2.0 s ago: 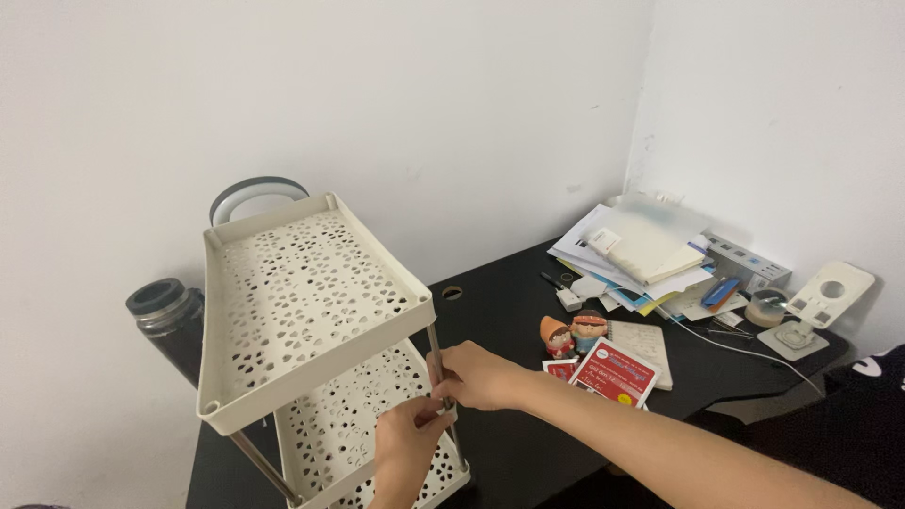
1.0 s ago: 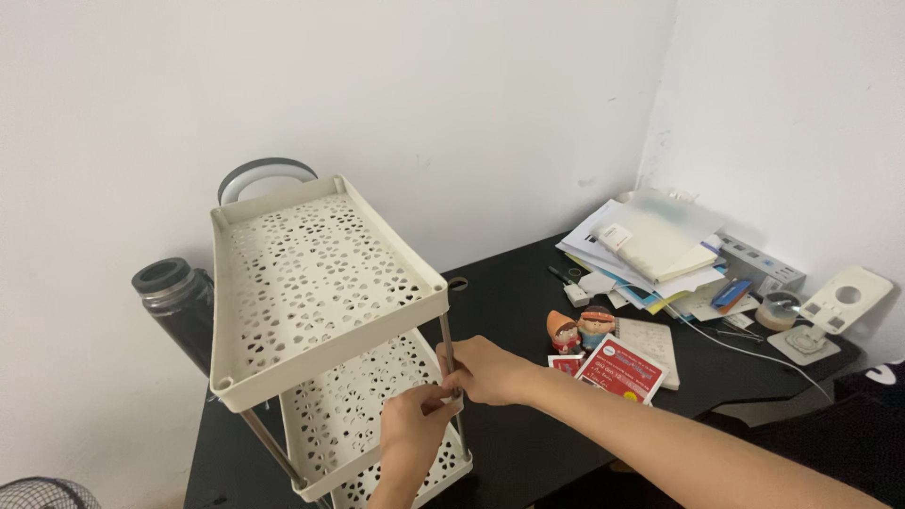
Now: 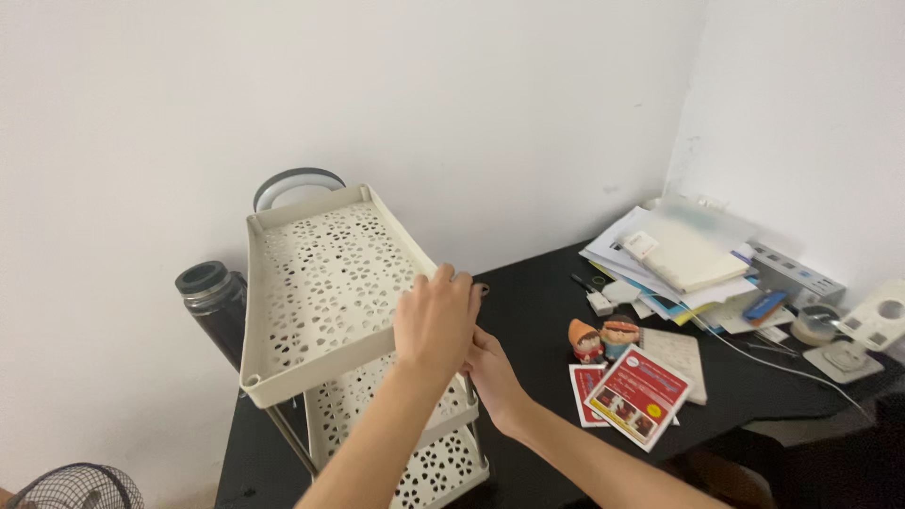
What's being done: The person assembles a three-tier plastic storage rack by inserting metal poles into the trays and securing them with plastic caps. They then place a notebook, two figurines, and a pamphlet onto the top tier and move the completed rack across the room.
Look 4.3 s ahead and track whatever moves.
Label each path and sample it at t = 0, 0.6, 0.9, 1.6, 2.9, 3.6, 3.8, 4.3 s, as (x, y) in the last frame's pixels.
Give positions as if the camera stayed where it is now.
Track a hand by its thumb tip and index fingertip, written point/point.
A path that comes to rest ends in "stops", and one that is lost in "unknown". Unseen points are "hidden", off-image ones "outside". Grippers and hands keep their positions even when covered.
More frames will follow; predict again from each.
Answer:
three-tier cream plastic rack: (365, 353) (353, 355) (355, 350) (350, 358) (317, 366) (341, 364) (348, 356) (365, 360)
left hand: (478, 289)/(458, 294) (453, 310)/(449, 308) (461, 307)/(455, 308) (444, 291)/(410, 251) (317, 398)/(318, 390) (223, 388)/(261, 350) (240, 363)/(271, 345) (355, 325)/(356, 322)
right hand: (452, 334)/(447, 354) (456, 358)/(447, 381) (441, 366)/(455, 396) (442, 379)/(446, 381) (402, 298)/(389, 282) (376, 328)/(376, 302) (367, 331)/(370, 309) (450, 303)/(458, 291)

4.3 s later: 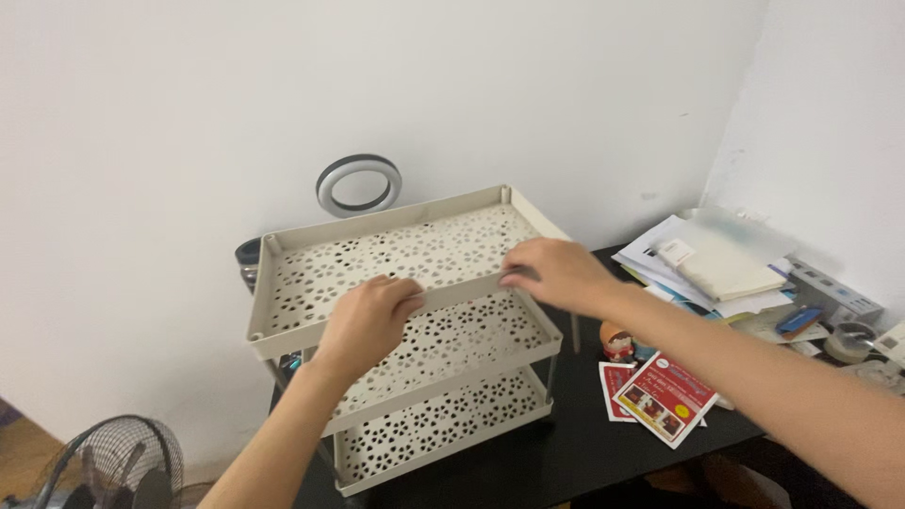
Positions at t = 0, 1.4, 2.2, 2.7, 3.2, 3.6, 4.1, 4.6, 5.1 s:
three-tier cream plastic rack: (424, 332) (392, 301) (388, 310) (384, 315) (396, 312) (396, 315) (395, 318) (386, 317) (386, 319)
left hand: (418, 299)/(417, 297) (530, 347)/(530, 339) (528, 343)/(526, 341) (526, 350)/(528, 343) (546, 349)/(532, 346) (546, 351)/(535, 327) (563, 258)/(552, 250) (538, 259)/(524, 259) (532, 269)/(527, 261)
right hand: (503, 285)/(510, 275) (536, 328)/(543, 326) (529, 330)/(536, 326) (528, 286)/(534, 324) (526, 300)/(545, 325) (536, 270)/(532, 283) (540, 281)/(530, 280) (534, 292)/(522, 291) (521, 291)/(518, 280)

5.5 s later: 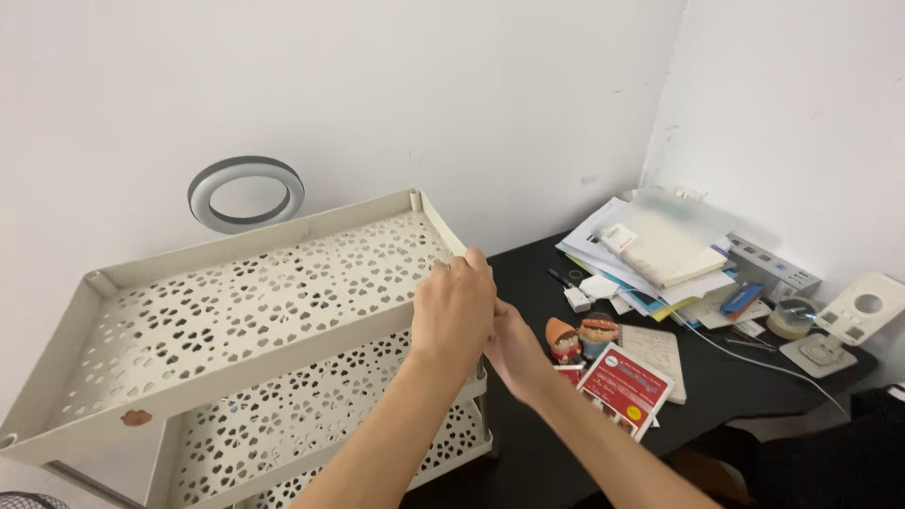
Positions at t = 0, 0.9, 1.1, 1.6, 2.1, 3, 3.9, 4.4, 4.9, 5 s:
three-tier cream plastic rack: (290, 365) (287, 364) (300, 362) (309, 363) (304, 359) (318, 368) (370, 326) stops
left hand: (482, 281)/(465, 283) (479, 282)/(466, 276) (480, 285)/(466, 268) (479, 288)/(472, 271) (472, 297)/(470, 272) (340, 340)/(308, 292) (355, 349)/(360, 312) (586, 385)/(589, 359) (635, 398)/(638, 367) (618, 407)/(620, 376)
right hand: (472, 313)/(455, 302) (473, 312)/(458, 312) (474, 312)/(462, 314) (475, 315)/(471, 326) (485, 313)/(472, 323) (466, 328)/(441, 286) (497, 311)/(469, 258) (733, 375)/(720, 326) (800, 412)/(785, 377) (778, 414)/(762, 381)

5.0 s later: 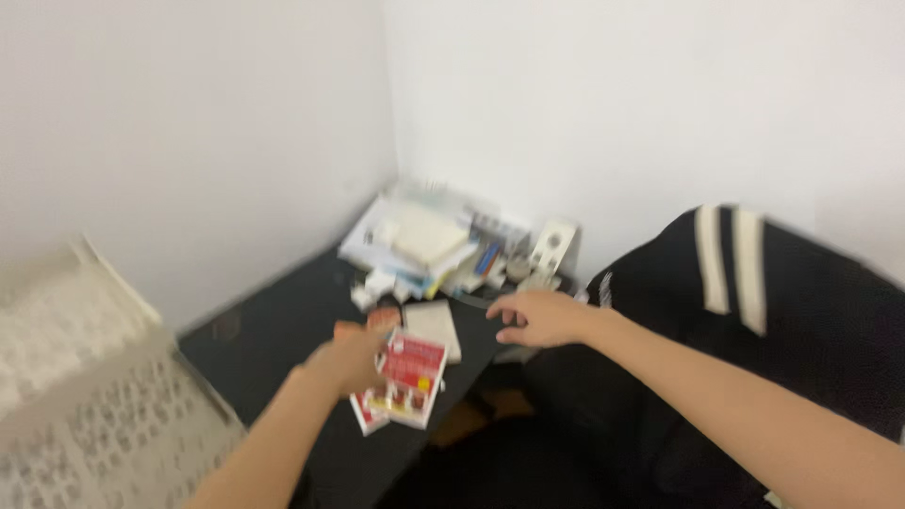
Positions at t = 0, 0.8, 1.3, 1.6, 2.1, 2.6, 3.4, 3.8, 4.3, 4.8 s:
bunch of red and white pamphlets: (406, 379) (428, 357) (428, 364) (429, 362) (419, 369) (425, 343) (276, 275) (5, 325) outside outside
left hand: (385, 385)/(386, 354) (415, 381)/(385, 350) (417, 385)/(390, 372) (419, 380)/(401, 376) (405, 360)/(401, 373) (420, 336)/(417, 338) (266, 256)/(259, 275) outside outside (103, 260)/(101, 245)
right hand: (499, 337)/(491, 313) (448, 340)/(462, 332) (446, 344)/(453, 346) (450, 340)/(451, 344) (445, 356)/(443, 361) (455, 328)/(458, 332) (338, 218)/(338, 233) (143, 264)/(146, 281) (75, 368)/(76, 384) (137, 286)/(152, 292)

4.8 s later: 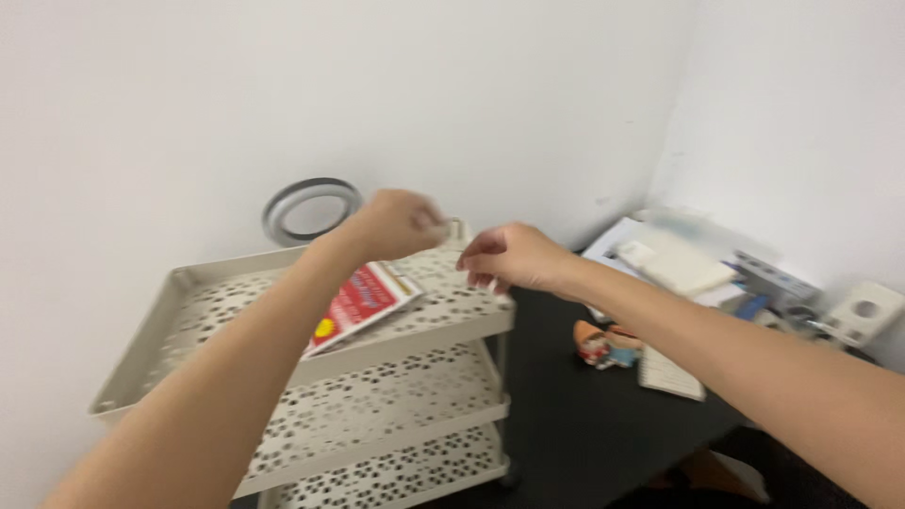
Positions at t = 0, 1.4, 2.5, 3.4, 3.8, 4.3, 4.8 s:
red figurine with pointed orange hat: (591, 344) (591, 344) (604, 318) (619, 257) (493, 237) (432, 272) (442, 256)
blue figurine with orange headband: (622, 346) (622, 346) (627, 323) (683, 229) (582, 197) (483, 264) (491, 254)
left hand: (438, 237)/(434, 225) (591, 374)/(577, 336) (597, 348)/(580, 323) (624, 258)/(595, 230) (494, 224)/(485, 205) (452, 274)/(428, 239) (461, 273)/(430, 235)
right hand: (462, 263)/(460, 270) (626, 364)/(623, 320) (610, 340)/(617, 320) (648, 244)/(635, 223) (543, 208)/(533, 178) (466, 278)/(457, 248) (479, 271)/(469, 245)

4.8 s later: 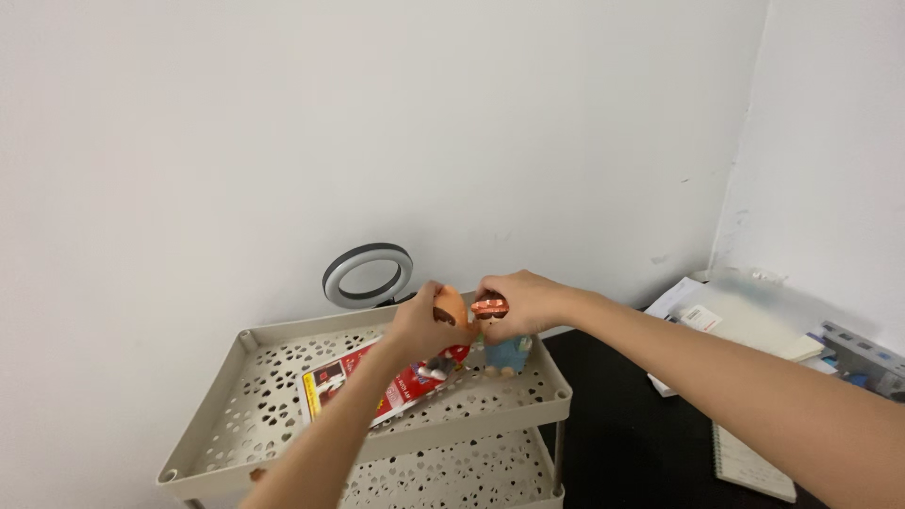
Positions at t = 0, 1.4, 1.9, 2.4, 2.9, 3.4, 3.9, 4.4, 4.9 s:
red figurine with pointed orange hat: (447, 334) (427, 326) (433, 325) (430, 331) (425, 326) (410, 335) hidden hidden hidden
blue figurine with orange headband: (501, 336) (483, 327) (487, 324) (489, 328) (489, 325) (483, 338) (483, 338) hidden hidden
small spiral notebook: (749, 461) (749, 461) (749, 461) (749, 461) (749, 461) (749, 461) (749, 461) (749, 461) (734, 416)
left hand: (473, 342)/(440, 294) (456, 344)/(422, 294) (468, 344)/(413, 303) (449, 329)/(395, 316) (449, 336)/(396, 304) (620, 301)/(613, 274) (705, 391)/(692, 363) (692, 450)/(672, 418) (679, 432)/(654, 429)
right hand: (491, 343)/(483, 307) (479, 333)/(476, 295) (479, 328)/(484, 287) (489, 342)/(482, 296) (492, 341)/(481, 282) (632, 316)/(619, 270) (787, 378)/(773, 337) (740, 432)/(750, 409) (722, 429)/(736, 436)

